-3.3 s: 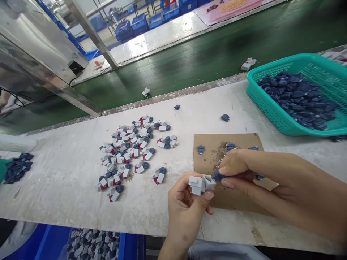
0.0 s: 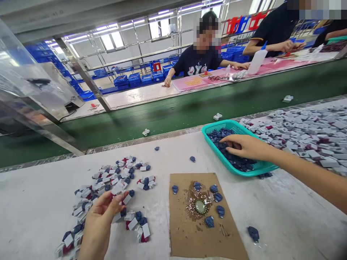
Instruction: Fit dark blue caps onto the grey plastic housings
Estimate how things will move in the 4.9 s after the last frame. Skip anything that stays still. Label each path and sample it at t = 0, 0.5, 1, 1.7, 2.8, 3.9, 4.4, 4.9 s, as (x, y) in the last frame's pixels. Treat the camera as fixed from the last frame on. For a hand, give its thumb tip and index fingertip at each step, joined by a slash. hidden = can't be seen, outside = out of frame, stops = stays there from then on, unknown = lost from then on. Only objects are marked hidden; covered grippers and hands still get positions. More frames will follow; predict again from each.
grey plastic housing: (118, 199) (127, 209) (162, 221) (167, 222) (174, 239) hidden hidden hidden
dark blue cap: hidden hidden (210, 192) hidden (188, 235) hidden hidden hidden
grey plastic housing: (217, 116) (217, 116) (217, 116) (217, 116) (217, 116) (217, 116) (217, 116) (195, 129)
left hand: (126, 195)/(112, 192) (136, 210)/(127, 209) (172, 221)/(169, 221) (177, 226)/(179, 221) (196, 256)/(180, 238) (56, 169)/(59, 178) unknown
right hand: (224, 148)/(219, 145) (221, 143)/(219, 144) (208, 194)/(211, 197) (195, 205)/(209, 212) (180, 244)/(191, 241) unknown

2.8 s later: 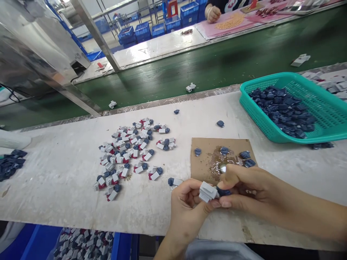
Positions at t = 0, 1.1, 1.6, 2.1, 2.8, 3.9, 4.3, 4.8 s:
grey plastic housing: (113, 105) hidden hidden hidden (197, 111) stops
grey plastic housing: (190, 87) (190, 87) (190, 87) (191, 91) (192, 96) (188, 161) (182, 158) (175, 161)
dark blue cap: hidden hidden hidden hidden hidden hidden (250, 172) (244, 166)
left hand: (231, 209)/(213, 192) (75, 124)/(80, 134) unknown

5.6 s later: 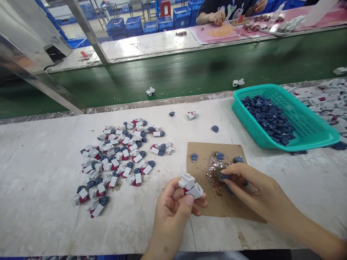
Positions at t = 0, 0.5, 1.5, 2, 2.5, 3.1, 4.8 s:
grey plastic housing: (190, 186) (196, 191) (174, 198) hidden hidden hidden hidden
dark blue cap: (224, 175) (224, 184) (180, 199) hidden hidden hidden hidden
grey plastic housing: (151, 91) (151, 91) (151, 91) (113, 91) (118, 99) (170, 189) (202, 208)
left hand: (195, 190)/(191, 182) (201, 194)/(200, 190) (173, 209)/(180, 208) (119, 95)/(116, 95) (116, 116)/(116, 119) (157, 185)/(151, 179) (223, 221)/(197, 199)
right hand: (228, 177)/(222, 177) (223, 185)/(224, 184) (169, 205)/(177, 213) (181, 174)/(173, 171) (260, 122)/(254, 123) (247, 116)/(241, 117) unknown

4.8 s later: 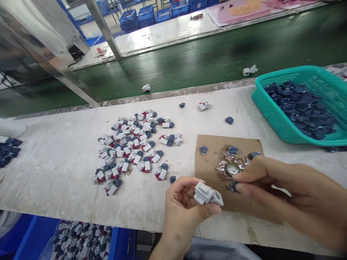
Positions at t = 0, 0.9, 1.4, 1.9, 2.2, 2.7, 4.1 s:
grey plastic housing: (208, 195) (161, 182) hidden hidden hidden hidden hidden
grey plastic housing: (146, 87) (146, 87) (132, 88) (118, 88) (147, 147) (200, 184) (205, 189)
dark blue cap: hidden hidden hidden hidden (297, 93) (232, 169) (219, 192)
left hand: (229, 208)/(203, 187) (151, 173)/(141, 155) (128, 89)/(126, 90) (117, 98)/(115, 100) (148, 158)/(140, 154) (212, 192)/(198, 186) (222, 204)/(200, 187)

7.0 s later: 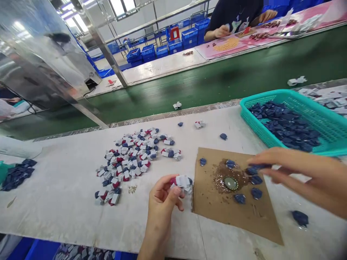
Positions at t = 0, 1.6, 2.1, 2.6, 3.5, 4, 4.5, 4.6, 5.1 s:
grey plastic housing: (183, 183) (190, 192) (200, 194) (196, 194) (150, 156) hidden hidden hidden hidden
dark blue cap: (254, 170) hidden (223, 199) (216, 200) hidden hidden hidden hidden hidden
grey plastic housing: (177, 105) (177, 105) (177, 105) (177, 105) (115, 114) (127, 130) (154, 167) (181, 183) (192, 186)
left hand: (181, 184)/(177, 178) (205, 197)/(198, 197) (220, 210)/(206, 205) (216, 210)/(203, 205) (116, 114)/(115, 112) (119, 104)/(118, 109) (156, 157)/(146, 160) (180, 174)/(173, 176) (193, 184)/(194, 182)

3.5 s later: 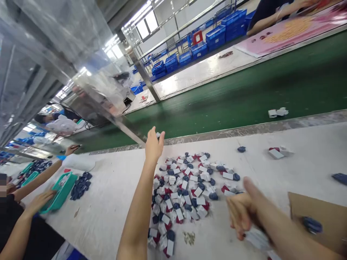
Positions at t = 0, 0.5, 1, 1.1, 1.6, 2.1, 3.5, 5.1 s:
grey plastic housing: (158, 135) (181, 161) (261, 254) outside outside outside outside hidden
grey plastic housing: (278, 113) (278, 113) (278, 113) (278, 113) (278, 113) (278, 113) (278, 113) (214, 130)
left hand: (161, 136)/(159, 133) (163, 125)/(164, 131) (246, 222)/(214, 209) outside/(269, 251) outside outside outside (202, 130)/(201, 132)

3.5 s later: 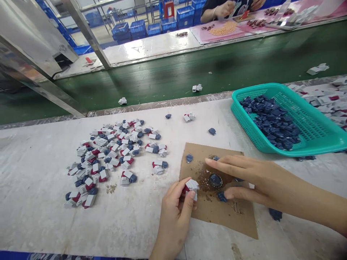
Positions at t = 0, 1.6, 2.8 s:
grey plastic housing: (123, 101) (133, 95) (176, 187)
left hand: (192, 187)/(196, 179) (136, 99)/(137, 101) (183, 188)/(175, 176)
right hand: (221, 187)/(201, 167) (266, 124)/(265, 121) (218, 175)/(224, 187)

